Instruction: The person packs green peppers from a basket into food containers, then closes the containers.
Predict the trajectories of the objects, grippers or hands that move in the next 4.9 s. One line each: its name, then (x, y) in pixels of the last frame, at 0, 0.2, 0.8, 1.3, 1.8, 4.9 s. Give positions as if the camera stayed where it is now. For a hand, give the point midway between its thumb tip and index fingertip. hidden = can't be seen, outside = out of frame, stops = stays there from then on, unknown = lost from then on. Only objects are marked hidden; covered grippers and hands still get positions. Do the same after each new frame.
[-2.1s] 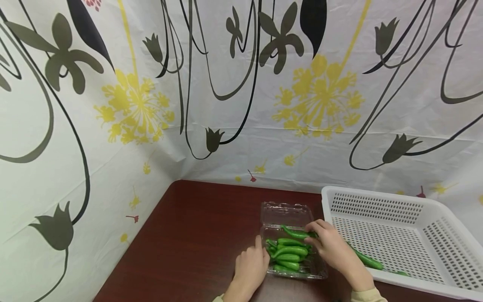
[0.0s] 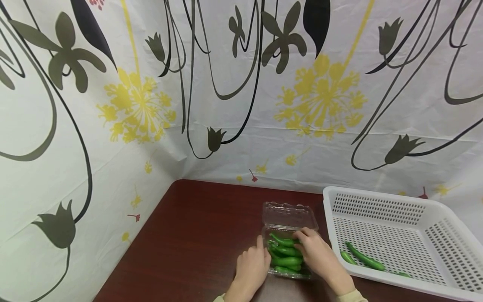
right hand: (298, 243) (297, 244) (302, 238) (314, 232) (322, 230) unknown

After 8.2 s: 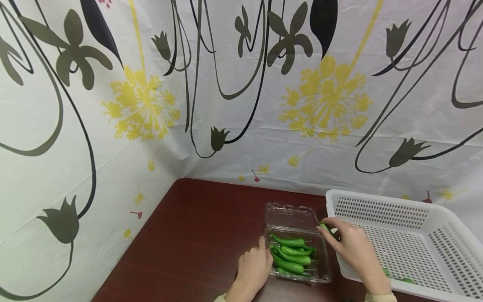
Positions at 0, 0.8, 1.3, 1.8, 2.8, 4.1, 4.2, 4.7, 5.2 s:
short light green pepper: (330, 231) (320, 234) (314, 234) (306, 238) (297, 245) (292, 250) (292, 250) (296, 251) (296, 251)
right hand: (324, 227) (315, 229) (311, 231) (304, 235) (296, 246) (292, 252) (292, 251) (299, 243) (317, 233)

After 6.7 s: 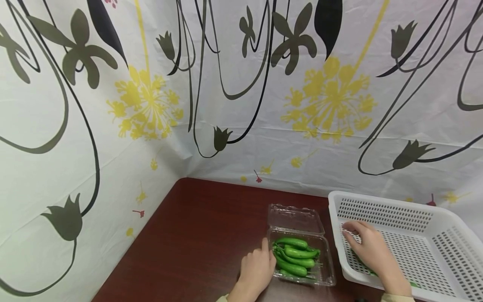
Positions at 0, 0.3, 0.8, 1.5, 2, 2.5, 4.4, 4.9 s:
right hand: (347, 231) (349, 231) (354, 232) (358, 234) (361, 237) (364, 242) unknown

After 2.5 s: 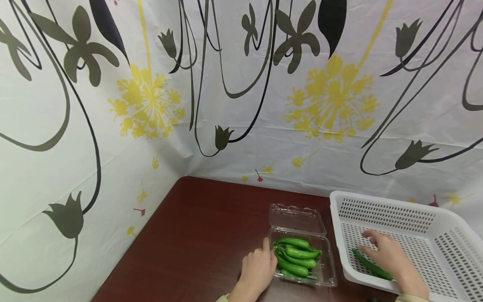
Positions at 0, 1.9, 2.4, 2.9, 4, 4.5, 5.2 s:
long dark green pepper: (371, 267) (371, 267) hidden hidden (377, 237) (363, 234) (342, 232)

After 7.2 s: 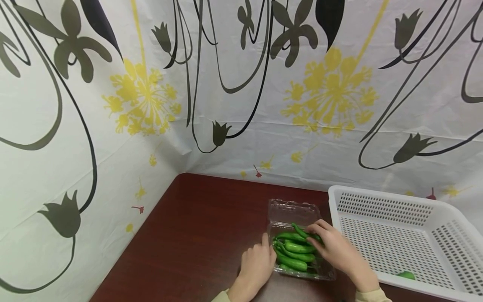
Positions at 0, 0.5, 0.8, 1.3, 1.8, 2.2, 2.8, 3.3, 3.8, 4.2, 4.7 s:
long dark green pepper: (306, 235) (299, 238) (296, 239) (293, 239) stops
left hand: (273, 240) (272, 240) (272, 240) (273, 241) (273, 241) (272, 241) (271, 241) (270, 243) (268, 237) (266, 233) (270, 231)
right hand: (310, 237) (305, 240) (303, 242) (300, 242) (300, 242) (299, 241) (296, 242) (297, 239) (307, 228) (310, 223) (312, 222)

